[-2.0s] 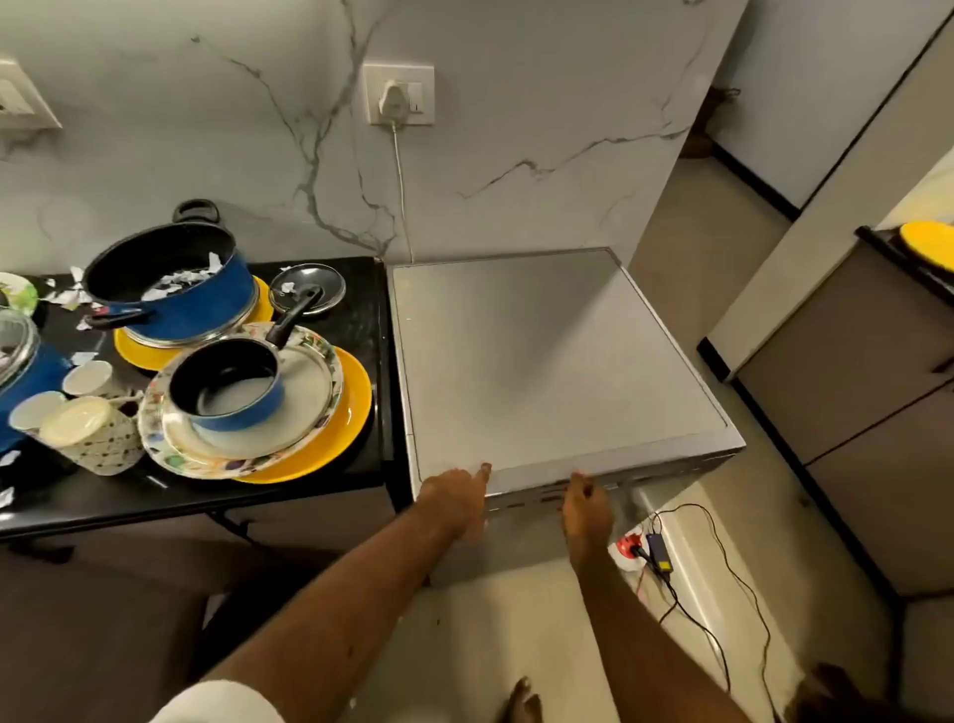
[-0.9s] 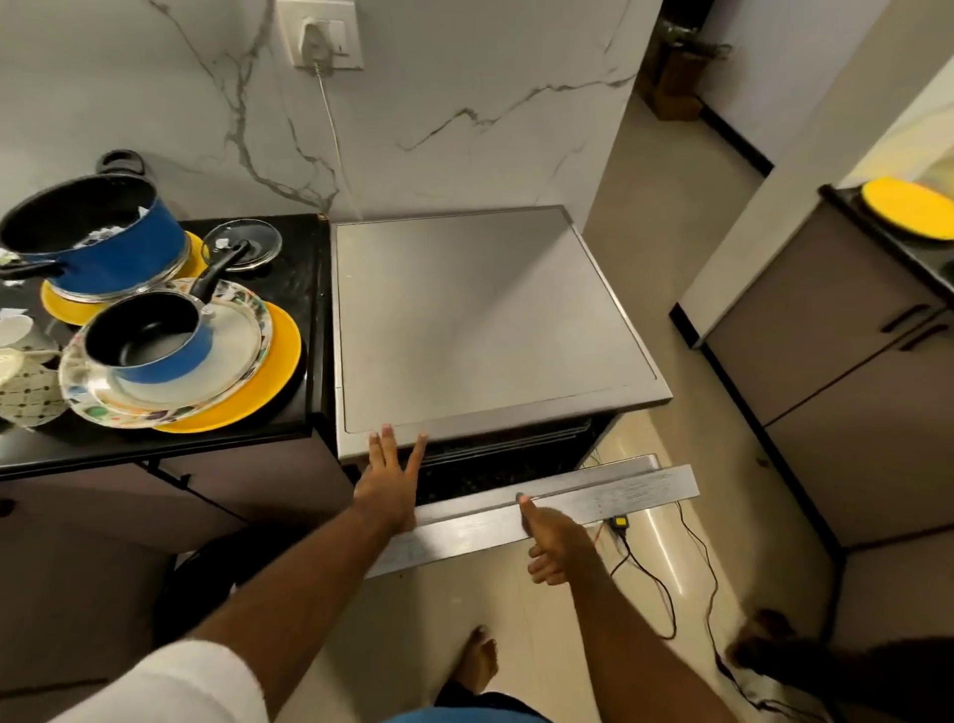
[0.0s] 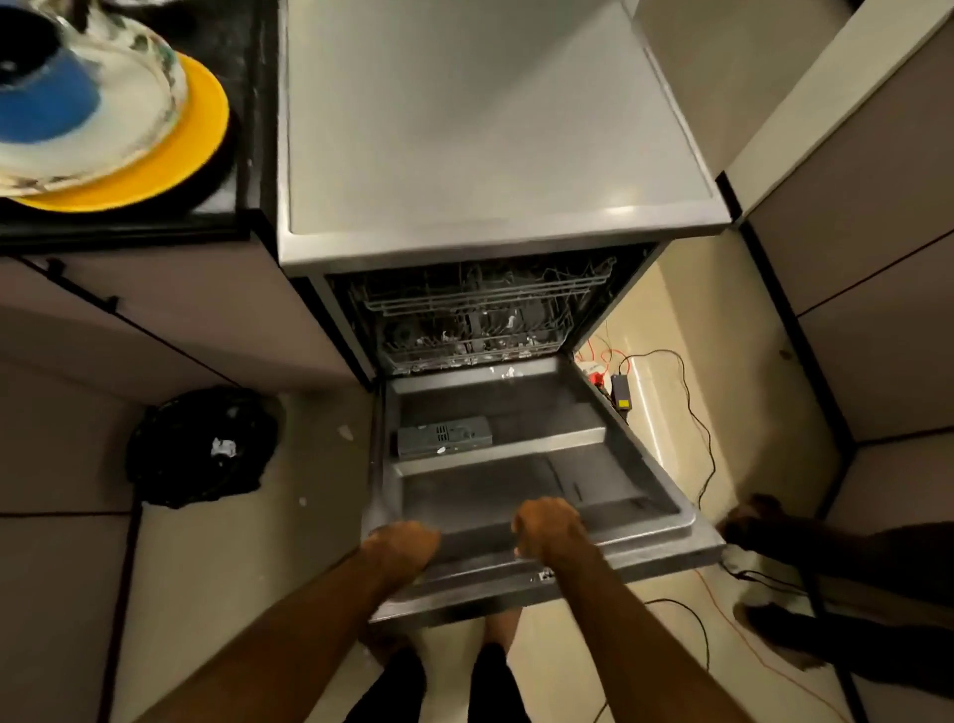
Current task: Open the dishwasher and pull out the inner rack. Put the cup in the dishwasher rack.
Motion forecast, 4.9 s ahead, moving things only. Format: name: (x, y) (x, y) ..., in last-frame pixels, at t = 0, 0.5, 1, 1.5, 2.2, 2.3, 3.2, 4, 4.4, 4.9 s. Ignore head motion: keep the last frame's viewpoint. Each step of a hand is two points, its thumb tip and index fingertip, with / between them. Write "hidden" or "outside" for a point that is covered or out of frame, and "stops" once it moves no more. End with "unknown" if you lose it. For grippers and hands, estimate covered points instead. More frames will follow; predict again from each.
steel dishwasher door: (514, 477) (505, 489) (493, 477) stops
upper wire dishwasher rack: (480, 286) (480, 286) (480, 286) (480, 286) (480, 286) (473, 276) (505, 382) (518, 387) stops
left hand: (424, 562)/(433, 544) (432, 598)/(459, 526) (451, 607)/(463, 536) (447, 599)/(462, 532) (442, 343)/(429, 285) (439, 350)/(426, 291) (466, 599)/(470, 512) (400, 579)/(368, 488) (154, 606)/(85, 503) outside
right hand: (517, 547)/(521, 529) (516, 602)/(513, 518) (501, 605)/(508, 526) (497, 596)/(506, 523) (483, 332)/(495, 283) (486, 326)/(494, 279) (552, 530)/(541, 506) (479, 542)/(493, 466) (297, 529)/(323, 433) outside/(20, 449)

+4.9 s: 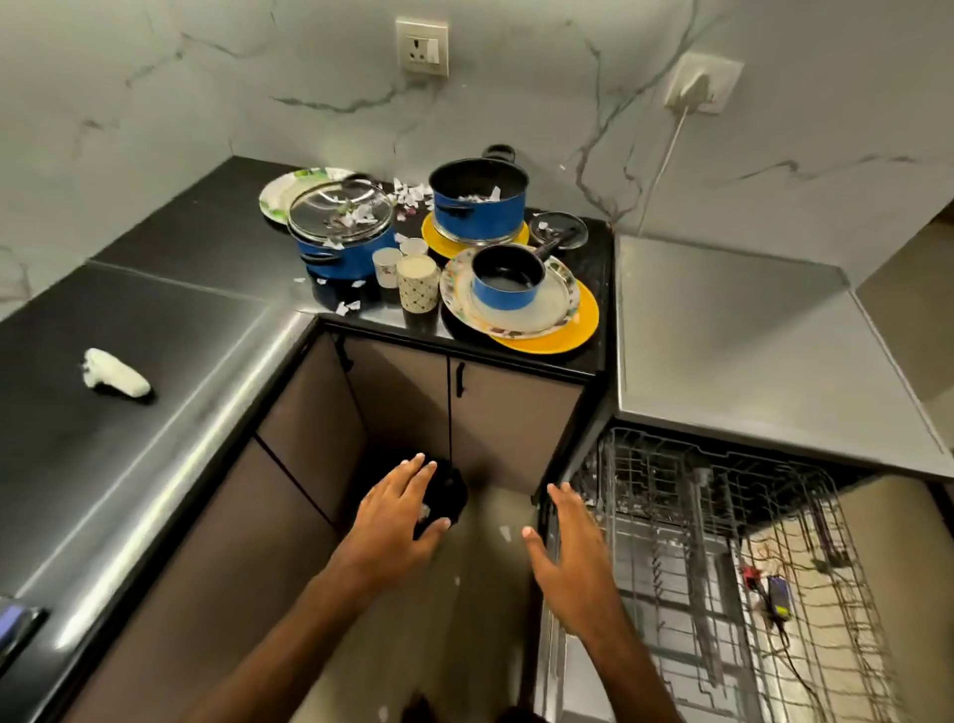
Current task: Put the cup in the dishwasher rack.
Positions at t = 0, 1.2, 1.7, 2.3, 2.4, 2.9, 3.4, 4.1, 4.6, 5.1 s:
cream patterned mug: (419, 283) (419, 283) (420, 277) (407, 301) (429, 309) (543, 364) (645, 456) (636, 482) (628, 484) hidden
left hand: (447, 516)/(431, 455) (438, 288)/(392, 251) (428, 286)/(406, 253) (413, 321)/(396, 273) (431, 336)/(421, 285) (527, 385)/(544, 342) (637, 398)/(636, 359) (634, 382)/(635, 378) (635, 389)/(635, 382) (608, 396)/(631, 367)
right hand: (529, 528)/(553, 483) (500, 309)/(513, 283) (471, 298)/(488, 277) (424, 307)/(450, 287) (423, 305)/(458, 285) (510, 359)/(563, 336) (624, 458)/(668, 435) (626, 495)/(648, 455) (619, 502)/(639, 458) (632, 411)/(625, 409)

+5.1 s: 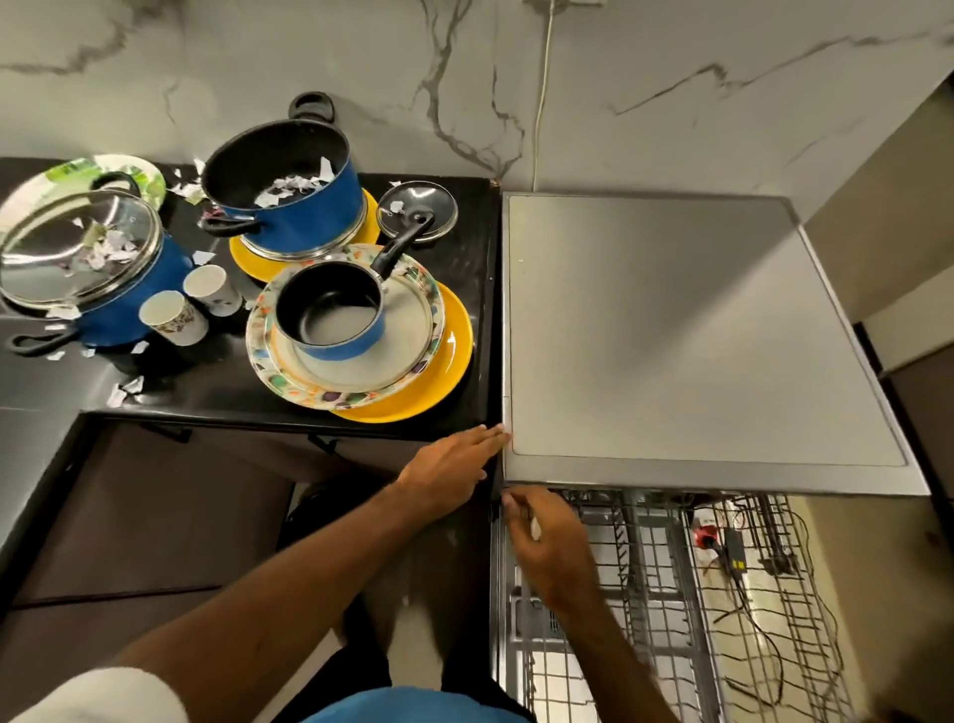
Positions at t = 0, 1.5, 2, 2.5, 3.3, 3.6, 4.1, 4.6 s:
small white floral cup: (173, 318) (175, 326) (313, 381) (531, 501) (564, 577) (545, 568) stops
left hand: (483, 472)/(510, 424) (156, 354)/(172, 342) (277, 402)/(291, 394) (484, 475)/(496, 477) (523, 456)/(534, 434) (525, 451)/(535, 433) (526, 450)/(536, 435) (470, 474)/(486, 426)
right hand: (507, 503)/(501, 496) (228, 410)/(220, 396) (306, 392)/(331, 382) (531, 517)/(552, 503) (539, 590)/(579, 572) (530, 582)/(560, 570) (552, 567)/(569, 565) (483, 479)/(484, 475)

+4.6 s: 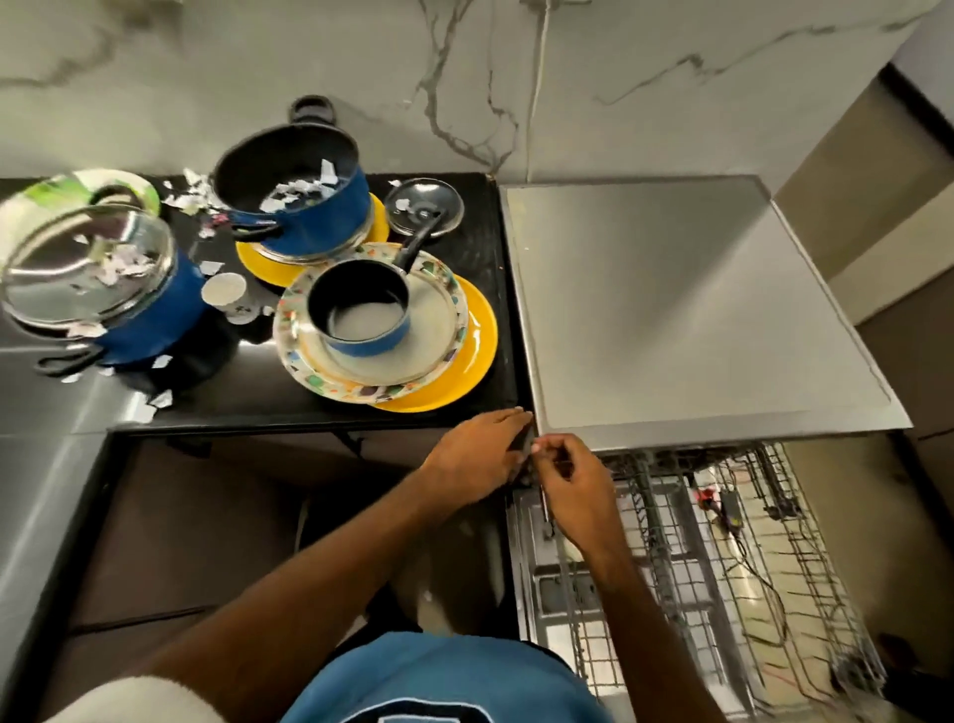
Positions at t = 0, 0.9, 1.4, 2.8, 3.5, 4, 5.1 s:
small white floral cup: (231, 297) (227, 292) (244, 305) (556, 499) (602, 582) (582, 576) (584, 583)
left hand: (522, 447)/(529, 402) (236, 347)/(236, 315) (226, 321)/(241, 312) (537, 441)/(539, 402) (552, 445)/(560, 411) (555, 441)/(563, 401) (410, 410)/(398, 363)
right hand: (537, 450)/(536, 447) (299, 421)/(298, 409) (287, 412)/(284, 396) (542, 503)/(572, 489) (593, 592)/(621, 582) (565, 587)/(595, 586) (485, 437)/(486, 415)

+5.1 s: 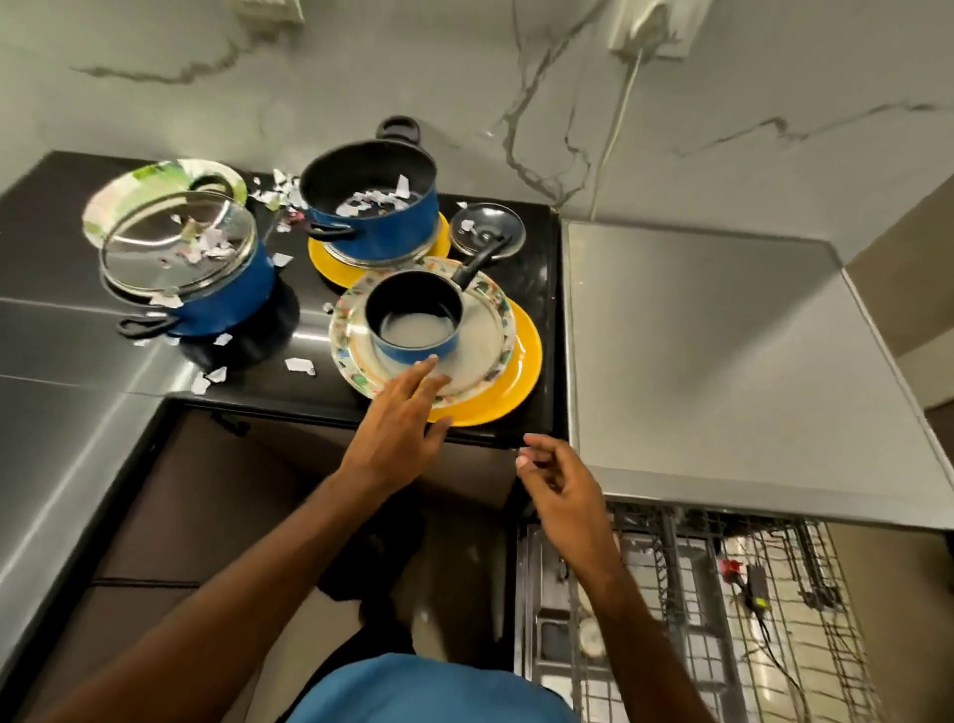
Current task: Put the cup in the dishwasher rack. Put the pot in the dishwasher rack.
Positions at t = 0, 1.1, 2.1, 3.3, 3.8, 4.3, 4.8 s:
small blue saucepan: (414, 316) (537, 353) (733, 704) (680, 668) (708, 684) hidden hidden
left hand: (449, 424)/(446, 376) (514, 392)/(527, 377) (608, 501)/(639, 462) (621, 486)/(646, 459) (558, 488)/(571, 433) (361, 388)/(356, 354) (330, 258)/(329, 268)
right hand: (521, 463)/(524, 441) (566, 393)/(566, 382) (699, 715)/(783, 690) (652, 628)/(701, 617) (623, 504)/(655, 467) (449, 410)/(467, 373) (371, 345)/(392, 309)

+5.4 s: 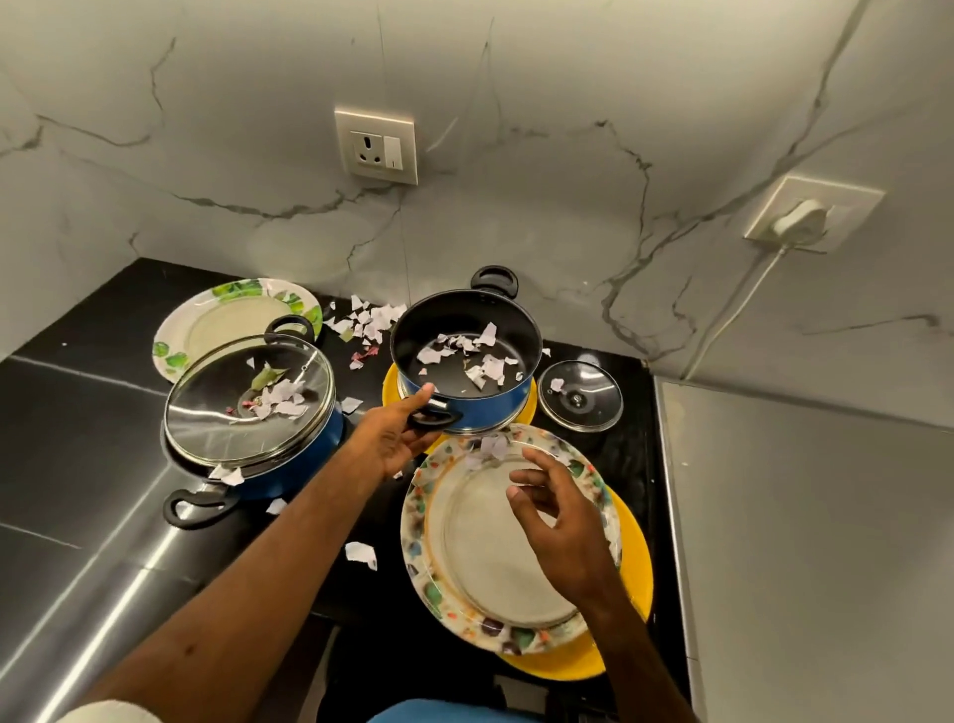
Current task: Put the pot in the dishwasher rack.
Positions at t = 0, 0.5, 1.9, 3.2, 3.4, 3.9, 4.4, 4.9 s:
blue two-handled pot without lid: (465, 361) (461, 349) (532, 327) (553, 407) (532, 445) (557, 561) outside outside
left hand: (438, 390)/(436, 406) (444, 423)/(440, 418) (468, 393)/(455, 352) (507, 511)/(495, 431) (628, 607)/(606, 540) (504, 651)/(546, 604) outside outside
right hand: (516, 490)/(525, 451) (531, 441)/(531, 406) (474, 383)/(466, 366) (546, 527)/(607, 487) (495, 607)/(591, 543) outside outside outside

